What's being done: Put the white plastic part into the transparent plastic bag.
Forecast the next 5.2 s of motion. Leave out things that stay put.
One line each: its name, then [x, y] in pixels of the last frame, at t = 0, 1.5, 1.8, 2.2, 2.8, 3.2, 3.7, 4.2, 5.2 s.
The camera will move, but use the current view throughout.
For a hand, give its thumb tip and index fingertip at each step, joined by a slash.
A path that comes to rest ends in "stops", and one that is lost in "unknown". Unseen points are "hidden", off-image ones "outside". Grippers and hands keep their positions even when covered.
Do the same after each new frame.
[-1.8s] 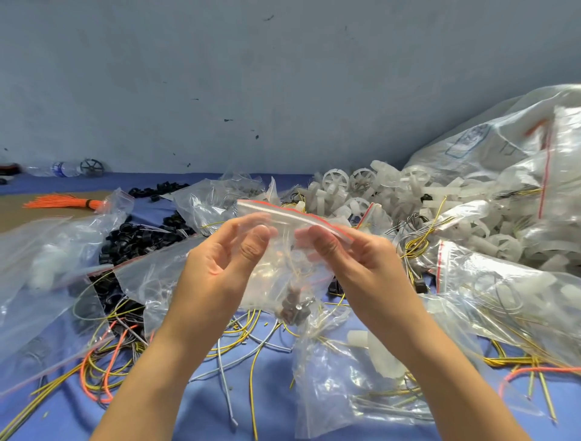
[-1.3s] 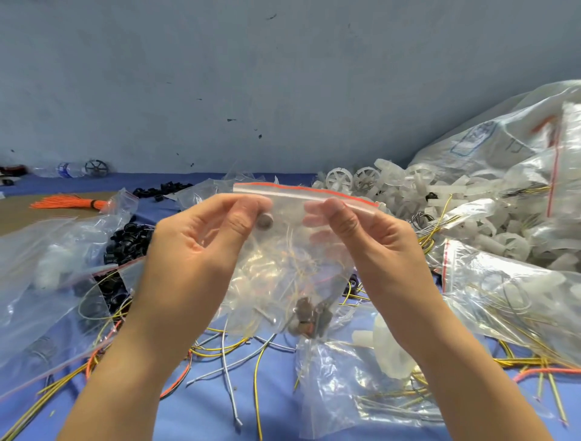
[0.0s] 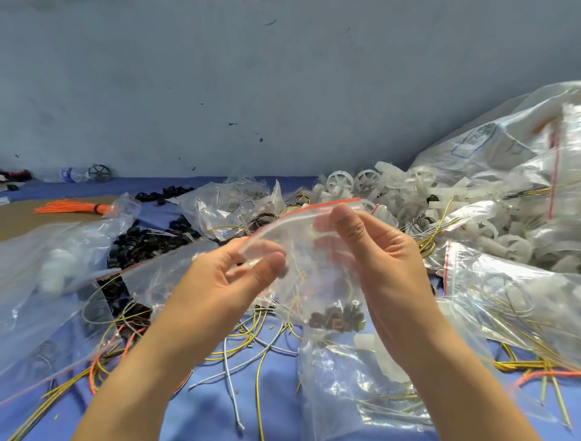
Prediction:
small red-zip bag of metal parts: [309, 268] [307, 268] [309, 269] [310, 271] [328, 265] [320, 270] [320, 273] [319, 276] [289, 243]
left hand: [286, 253]/[290, 255] [284, 254]/[283, 256] [297, 272]/[302, 288] [298, 272]/[294, 294] [300, 297]/[293, 302] [323, 290]/[329, 293] [313, 300]/[308, 304] [317, 292]/[317, 315] [290, 284]/[294, 278]
right hand: [339, 212]/[314, 225] [342, 210]/[321, 217] [347, 208]/[325, 214] [344, 209]/[323, 211] [374, 192]/[351, 193] [366, 197]/[342, 196] [361, 201]/[342, 200] [365, 199]/[341, 200] [312, 273]/[300, 265]

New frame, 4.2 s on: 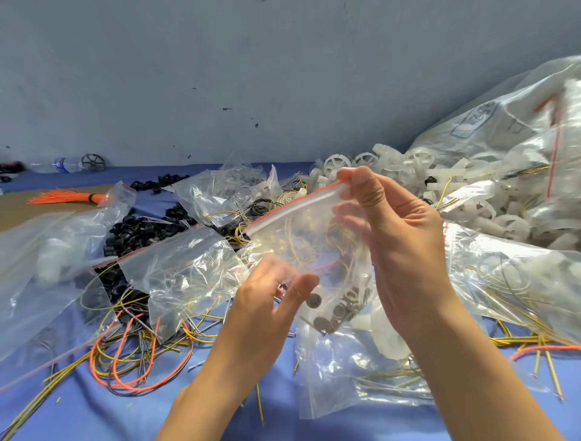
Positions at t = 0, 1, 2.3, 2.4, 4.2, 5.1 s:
small red-zip bag of metal parts: [314, 256] [284, 225] [252, 296] [246, 300] hidden hidden
clear zip bag with white plastic wheel: [363, 362] [363, 362] [363, 362] [363, 362] [371, 340] [366, 334]
left hand: [313, 273]/[312, 296] [286, 265]/[289, 260] [238, 284]/[237, 286] [231, 291]/[235, 299] [290, 286]/[308, 286] [352, 259]/[356, 248]
right hand: [359, 175]/[335, 177] [307, 254]/[295, 246] [325, 293]/[282, 286] [323, 318]/[281, 322] [358, 271]/[327, 257] [439, 218]/[420, 209]

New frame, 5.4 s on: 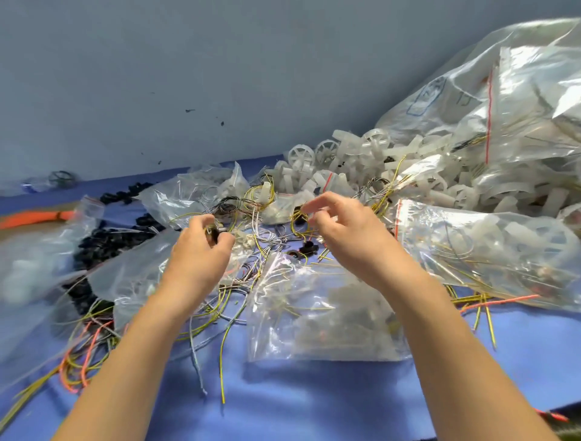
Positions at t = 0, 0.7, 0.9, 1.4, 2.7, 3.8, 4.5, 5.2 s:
clear zip bag with white plastic wheel: [325, 314] [332, 317] [331, 311] [331, 221] [334, 255] [323, 271] [302, 262] [315, 267]
black plastic ring: [214, 235] [277, 293] [293, 284] hidden [319, 272] [299, 281] [278, 280] hidden
left hand: [225, 232]/[217, 218] [279, 297]/[289, 294] [278, 268]/[301, 277] [276, 161]/[258, 175] [254, 198]/[256, 185] [247, 180]/[253, 194] [203, 186]/[214, 195] [297, 177]/[290, 157]
right hand: [318, 212]/[298, 211] [274, 254]/[270, 257] [279, 235]/[269, 236] [364, 98]/[357, 72] [393, 155]/[402, 123] [266, 178]/[271, 181] [348, 171]/[348, 173] [336, 167]/[337, 166]

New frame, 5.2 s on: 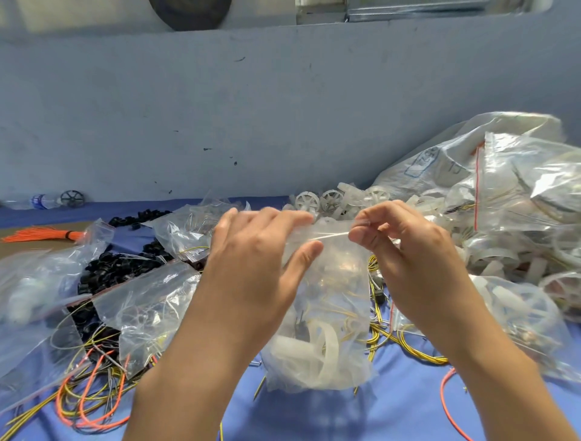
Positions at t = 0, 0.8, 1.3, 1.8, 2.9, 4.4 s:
clear zip bag with white plastic wheel: [322, 314] [326, 316] [330, 317] [328, 321] [330, 313] [331, 325]
black plastic ring: hidden hidden hidden hidden [314, 334] [327, 336]
left hand: [319, 237]/[312, 218] [333, 228]/[333, 233] [348, 228]/[345, 232] [346, 231]/[343, 240] [317, 240]/[314, 249] [314, 235]/[314, 249]
right hand: [349, 229]/[352, 230] [351, 239]/[340, 224] [353, 235]/[344, 231] [347, 235]/[339, 236] [380, 225]/[376, 229] [318, 242]/[321, 246]

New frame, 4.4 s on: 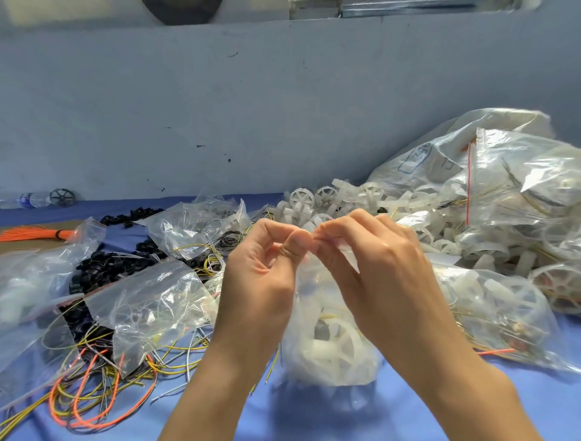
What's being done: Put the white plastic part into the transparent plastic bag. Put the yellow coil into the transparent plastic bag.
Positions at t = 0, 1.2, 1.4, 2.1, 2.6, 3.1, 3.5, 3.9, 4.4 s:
clear zip bag with white plastic wheel: [327, 318] [330, 302] [304, 290] [548, 127] hidden hidden hidden hidden hidden
left hand: [309, 230]/[310, 243] [321, 309]/[325, 302] [294, 277]/[306, 282] outside/[572, 162] [467, 227]/[470, 208] [278, 285]/[285, 271] [39, 318]/[44, 304] outside outside
right hand: [313, 237]/[316, 241] [397, 225]/[392, 227] [388, 249]/[372, 248] outside [530, 256]/[520, 247] [298, 274]/[289, 269] [156, 334]/[155, 297] [110, 363]/[105, 330] [116, 349]/[109, 326]

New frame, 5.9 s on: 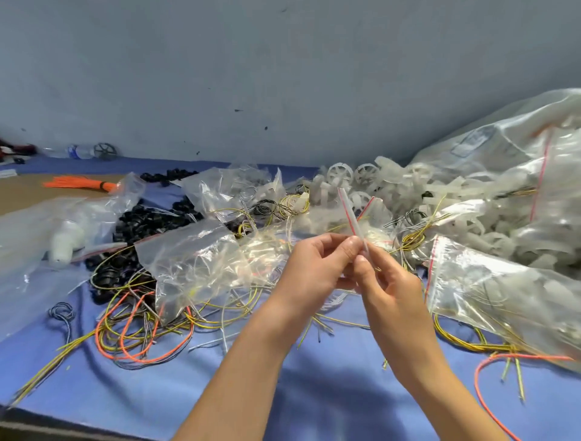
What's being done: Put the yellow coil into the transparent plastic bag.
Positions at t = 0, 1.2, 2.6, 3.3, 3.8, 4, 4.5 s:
empty clear bag with red zip: [350, 232] [346, 256] [342, 258] [353, 226] [435, 220] [393, 316] [399, 321]
left hand: [356, 241]/[363, 248] [360, 257]/[351, 279] [306, 258]/[293, 276] [345, 256]/[356, 280] [413, 284]/[413, 296] [329, 287]/[325, 290] [303, 245]/[305, 237]
right hand: [356, 258]/[345, 238] [359, 259]/[360, 269] [396, 252]/[399, 262] [391, 238]/[393, 229] [464, 250]/[419, 220] [379, 280]/[364, 270] [354, 270]/[359, 261]

